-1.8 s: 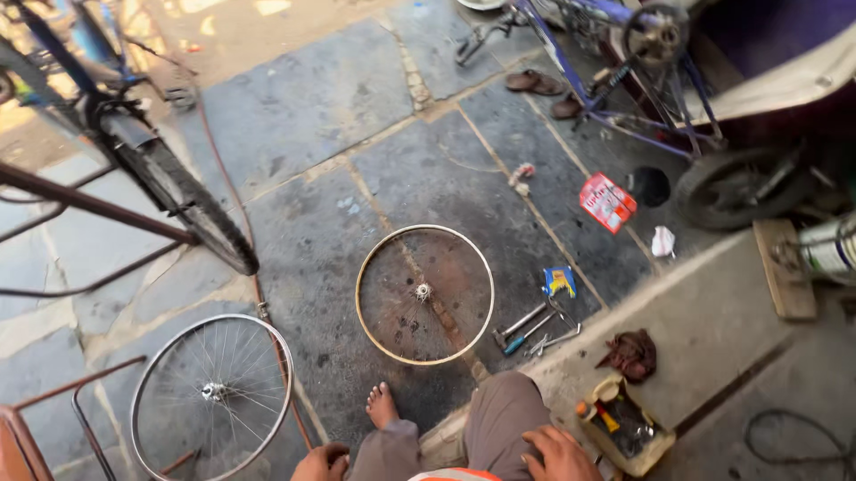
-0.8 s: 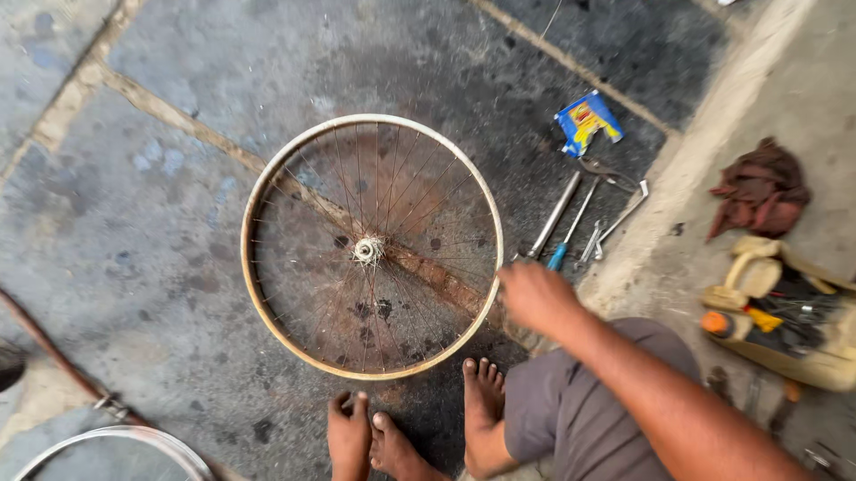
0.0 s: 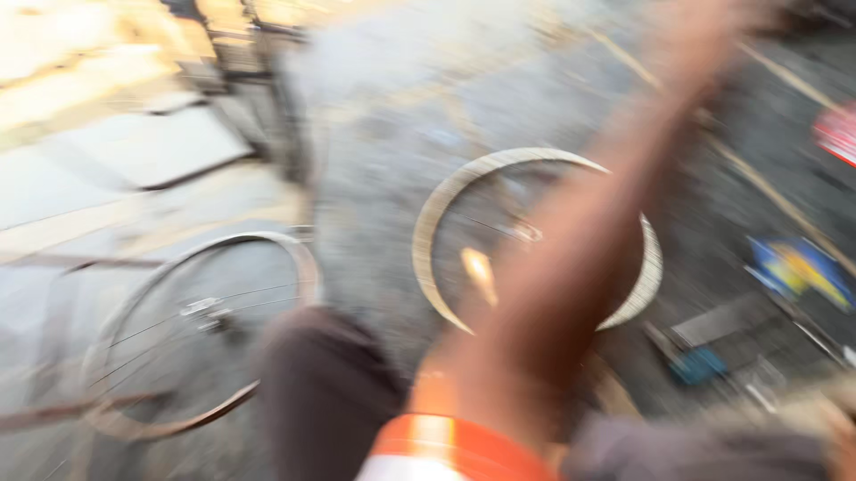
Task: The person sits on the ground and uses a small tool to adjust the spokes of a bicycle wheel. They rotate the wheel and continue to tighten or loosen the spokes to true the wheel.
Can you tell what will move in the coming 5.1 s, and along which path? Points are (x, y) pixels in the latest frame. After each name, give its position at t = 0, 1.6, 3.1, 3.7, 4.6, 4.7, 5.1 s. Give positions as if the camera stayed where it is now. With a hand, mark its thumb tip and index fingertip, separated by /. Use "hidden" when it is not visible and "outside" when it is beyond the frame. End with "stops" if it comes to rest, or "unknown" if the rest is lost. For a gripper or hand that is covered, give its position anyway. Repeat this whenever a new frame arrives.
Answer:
rusty spoked bicycle wheel: (532, 238) (532, 238) (532, 238) (524, 298) (489, 291) stops
small piece of sandpaper: hidden hidden hidden (636, 401) (587, 393) (605, 382) (609, 354)
left hand: (575, 119)/(578, 134) (600, 290)/(592, 282) (465, 360)/(433, 353) (537, 313)/(511, 281) (484, 321)/(471, 301) (484, 324)/(470, 303) (487, 321)/(464, 304)
right hand: (738, 349)/(752, 334) outside (688, 398)/(696, 403) (637, 387)/(640, 391) (584, 397)/(589, 396) (596, 390)/(601, 390) (610, 355)/(611, 348)

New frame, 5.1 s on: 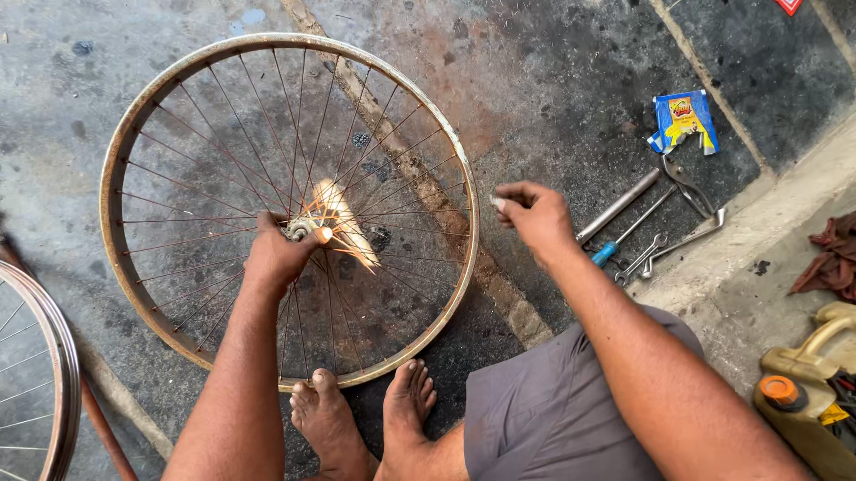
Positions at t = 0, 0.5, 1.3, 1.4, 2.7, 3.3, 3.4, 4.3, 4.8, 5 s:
rusty spoked bicycle wheel: (292, 215) (273, 204) (270, 204) (271, 204) (280, 202) (284, 206) (281, 205) (282, 206) (280, 206) (274, 211)
small piece of sandpaper: (498, 203) (437, 107) (432, 116) (438, 129) (455, 153) (446, 140) (448, 142) (461, 153) hidden hidden
left hand: (324, 236)/(277, 221) (337, 234)/(269, 223) (338, 235)/(268, 228) stops
right hand: (500, 205)/(497, 193) (441, 110)/(441, 105) (438, 113)/(434, 121) (439, 119)/(435, 127) (455, 145)/(457, 150) (450, 146)/(448, 150) (459, 165)/(457, 167) (464, 157)/(467, 160) (422, 116)/(431, 114) (435, 137)/(439, 137)

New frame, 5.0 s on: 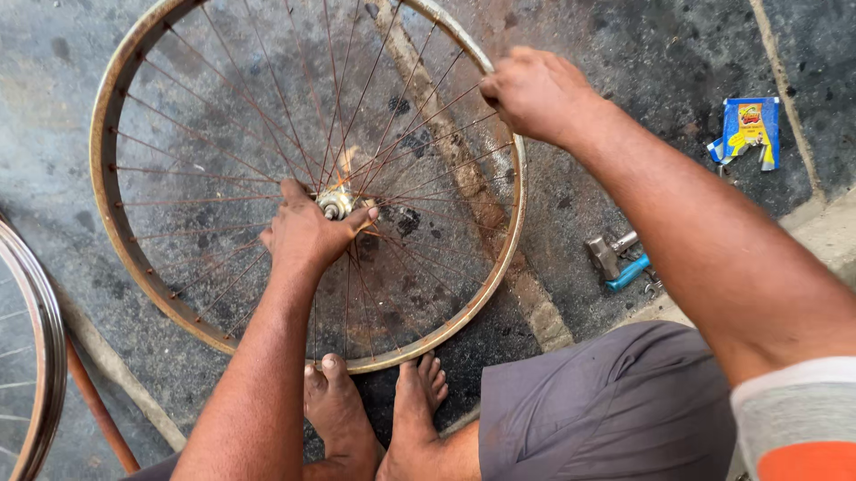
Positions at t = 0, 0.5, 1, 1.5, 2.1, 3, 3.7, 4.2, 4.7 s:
small piece of sandpaper: hidden hidden hidden (529, 161) (520, 236) hidden hidden hidden hidden
left hand: (377, 213)/(297, 192) (377, 214)/(298, 192) (379, 211)/(294, 187) (377, 213)/(301, 190) (375, 211)/(297, 186) (366, 194)/(275, 196) (366, 193)/(282, 196) stops
right hand: (498, 101)/(501, 101) (517, 124)/(515, 123) (528, 172)/(529, 171) (528, 173)/(531, 175) (522, 234)/(523, 230) (498, 82)/(488, 84) (512, 108)/(508, 114) (509, 91)/(506, 99) (518, 166)/(518, 168)

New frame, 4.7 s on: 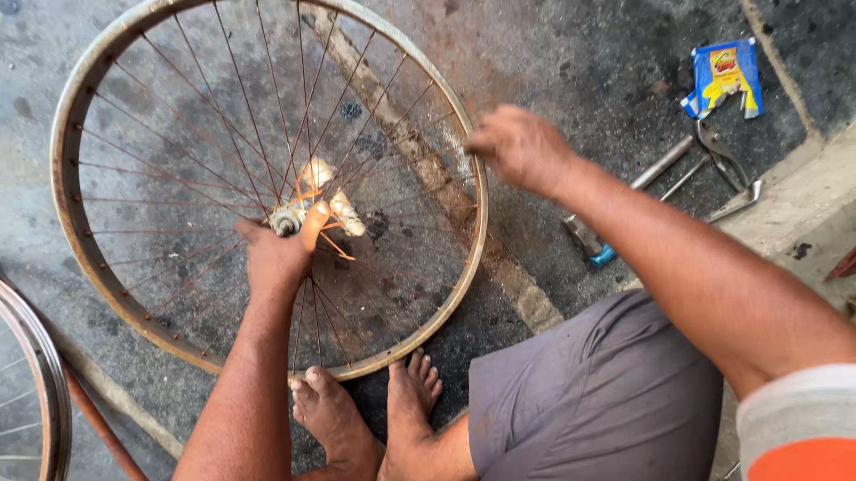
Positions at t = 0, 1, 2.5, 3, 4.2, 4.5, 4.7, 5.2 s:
rusty spoked bicycle wheel: (273, 190) (269, 190) (266, 187) (264, 184) (263, 178) (262, 184) (260, 179) (255, 177)
small piece of sandpaper: hidden hidden (464, 127) hidden (475, 218) (465, 136) (460, 107) (467, 127)
left hand: (323, 207)/(247, 220) (321, 208)/(236, 224) (295, 202)/(269, 171) (293, 202)/(270, 173) (287, 199)/(268, 173) (282, 197)/(255, 181) stops
right hand: (473, 155)/(475, 157) (485, 209)/(482, 205) (462, 121)/(467, 130) (463, 121)/(464, 124) (479, 221)/(478, 218) (468, 139)/(465, 141) (454, 108)/(456, 111) (474, 190)/(473, 192)

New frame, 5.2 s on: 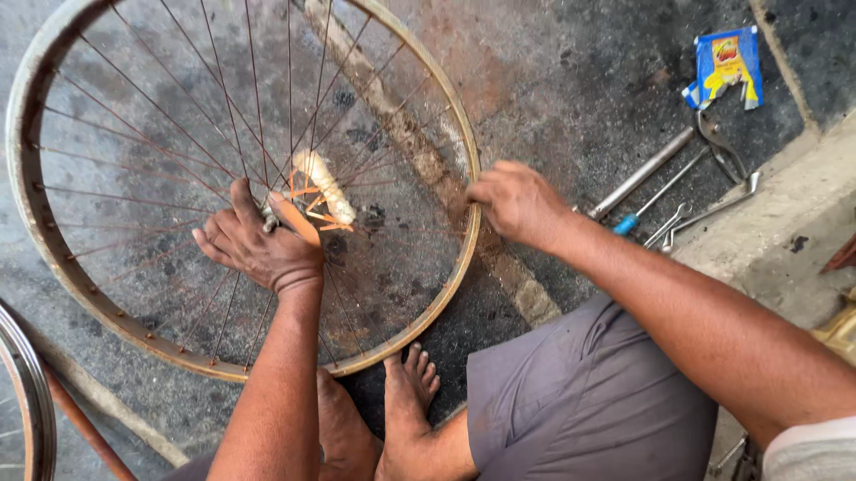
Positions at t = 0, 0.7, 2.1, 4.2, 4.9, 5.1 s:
rusty spoked bicycle wheel: (247, 176) (251, 178) (238, 186) (236, 193) (268, 191) (239, 196)
small piece of sandpaper: (472, 124) (481, 154) hidden hidden (523, 179) (490, 150)
left hand: (278, 198)/(245, 181) (278, 202)/(246, 184) (278, 199)/(242, 184) (275, 198)/(241, 184) (284, 196)/(243, 194) (284, 196)/(240, 206)
right hand: (477, 189)/(475, 191) (486, 167)/(482, 167) (487, 212)/(482, 212) (413, 48)/(425, 51) (524, 185)/(516, 179) (499, 153)/(501, 153)

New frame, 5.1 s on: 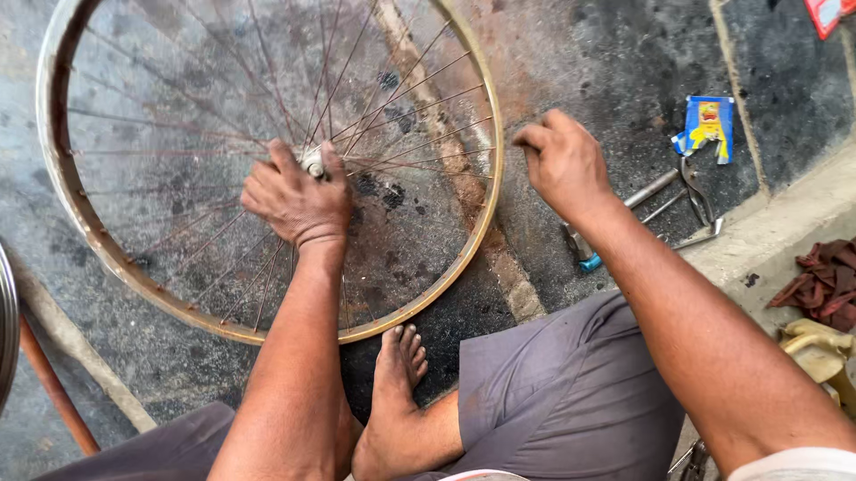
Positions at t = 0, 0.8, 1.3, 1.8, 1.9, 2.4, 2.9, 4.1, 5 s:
rusty spoked bicycle wheel: (278, 134) (279, 134) (276, 136) (276, 137) (276, 132) (280, 120) (294, 118) stops
small piece of sandpaper: (519, 140) hidden hidden hidden hidden hidden hidden (508, 163) (507, 181)
left hand: (323, 143)/(276, 145) (322, 140)/(271, 137) (320, 141)/(270, 139) (320, 140)/(272, 140) (320, 141)/(270, 138) (321, 136)/(275, 134) stops
right hand: (527, 144)/(527, 145) (513, 143)/(509, 142) (504, 185)/(499, 183) (489, 233)/(490, 225) (501, 198)/(502, 193) (514, 172)/(515, 176) (526, 122)/(516, 126) (515, 166)/(511, 165) (504, 188)/(502, 183)

